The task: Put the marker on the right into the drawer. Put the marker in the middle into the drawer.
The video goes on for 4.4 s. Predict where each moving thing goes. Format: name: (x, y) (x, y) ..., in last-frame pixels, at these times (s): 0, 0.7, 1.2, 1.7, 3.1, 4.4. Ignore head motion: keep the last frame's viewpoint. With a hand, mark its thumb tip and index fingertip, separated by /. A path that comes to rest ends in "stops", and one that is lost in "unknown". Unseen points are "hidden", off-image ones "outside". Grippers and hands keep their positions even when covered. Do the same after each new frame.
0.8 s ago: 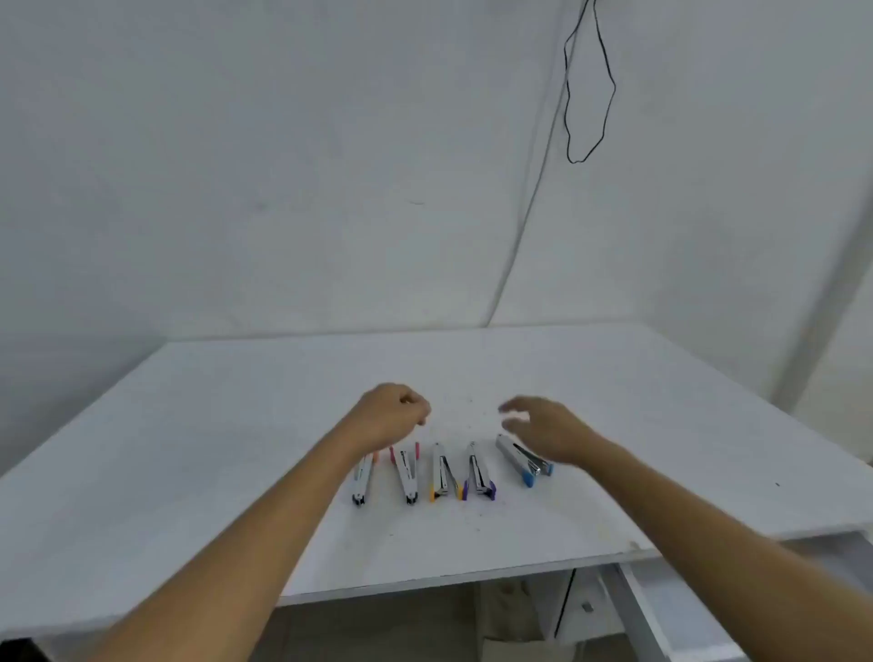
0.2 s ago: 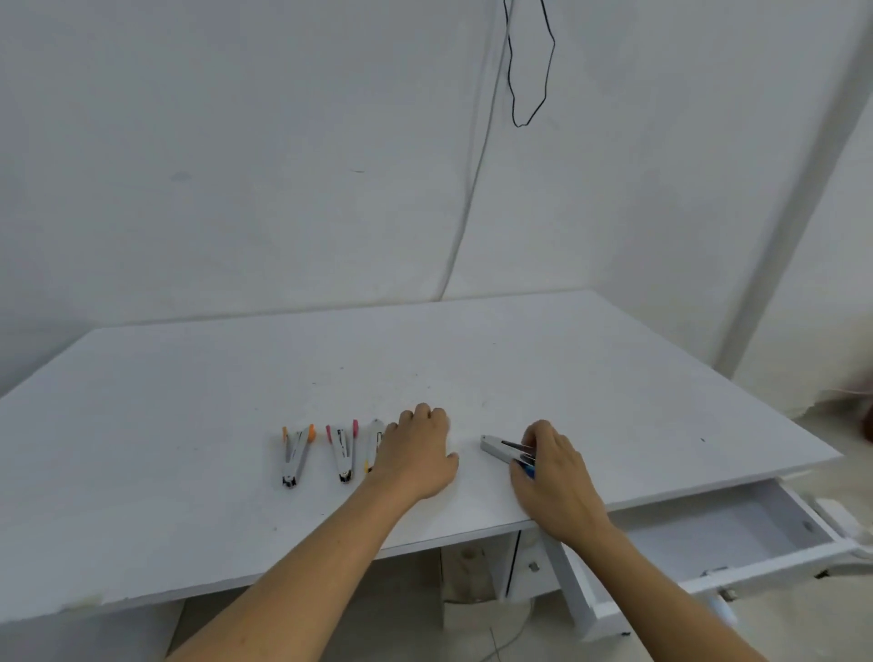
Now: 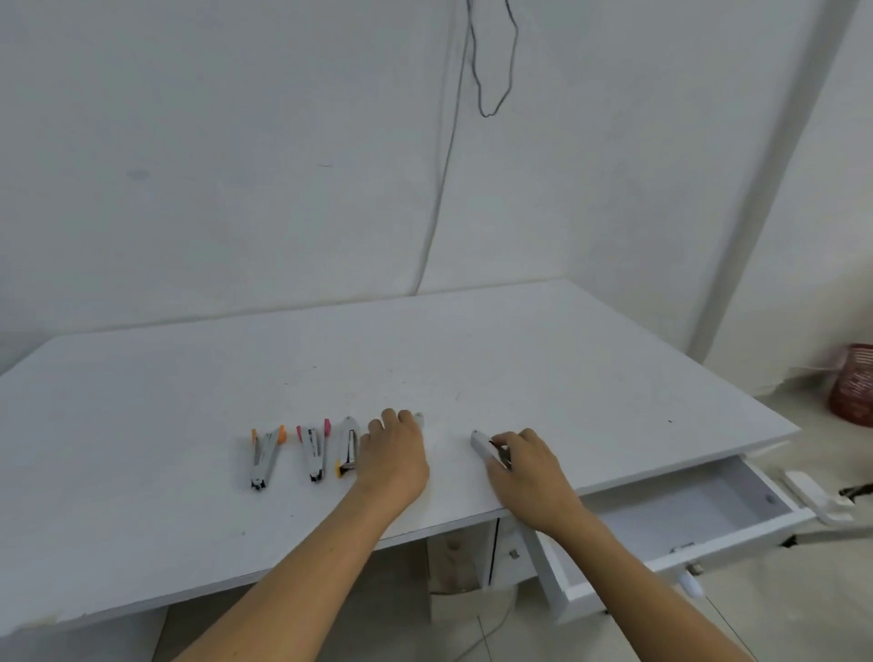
blue-tipped stapler: (491, 449) (629, 498) (633, 506) (638, 502) (626, 514) (626, 514)
purple-tipped stapler: (417, 422) (603, 549) (597, 503) (581, 506) (573, 518) (573, 518)
yellow-tipped stapler: (348, 446) (348, 446) (348, 446) (348, 446) (452, 446) (713, 505)
pink-tipped stapler: (314, 450) (314, 450) (314, 450) (314, 450) (390, 434) (692, 499)
left hand: (407, 445)/(404, 421) (619, 559)/(599, 562) (623, 537)/(595, 512) (602, 538)/(597, 532) (377, 453)/(376, 420) (691, 514)/(694, 520)
right hand: (492, 454)/(491, 440) (631, 491)/(644, 503) (628, 517)/(639, 504) (640, 495)/(651, 503) (455, 469)/(457, 432) (815, 539)/(786, 511)

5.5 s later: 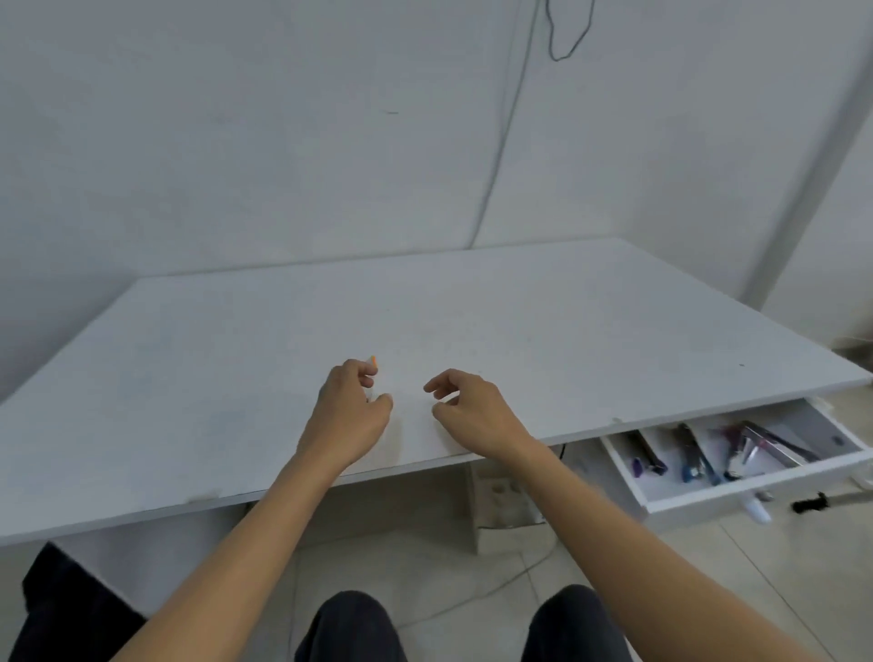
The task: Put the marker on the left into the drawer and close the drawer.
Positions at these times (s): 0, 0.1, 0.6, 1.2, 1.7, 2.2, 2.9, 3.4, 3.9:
orange-tipped stapler: (371, 371) (359, 378) (429, 368) (714, 461) hidden hidden hidden hidden hidden
white desk drawer: (737, 461) (737, 461) (737, 461) (737, 461) (737, 461) (737, 461) (719, 450) (646, 454) (643, 453)
left hand: (388, 392)/(374, 368) (376, 387)/(342, 371) (421, 379)/(424, 377) (701, 471)/(693, 480) (693, 468)/(697, 465) (714, 458)/(727, 445) (679, 477)/(657, 385) (658, 481)/(657, 384) (655, 462)/(642, 391)
right hand: (438, 406)/(424, 391) (419, 411)/(406, 395) (505, 402)/(491, 389) (786, 446)/(761, 427) (782, 453)/(755, 437) (766, 500)/(763, 499) (676, 489)/(760, 466) (657, 427)/(675, 412) (666, 460)/(645, 438)

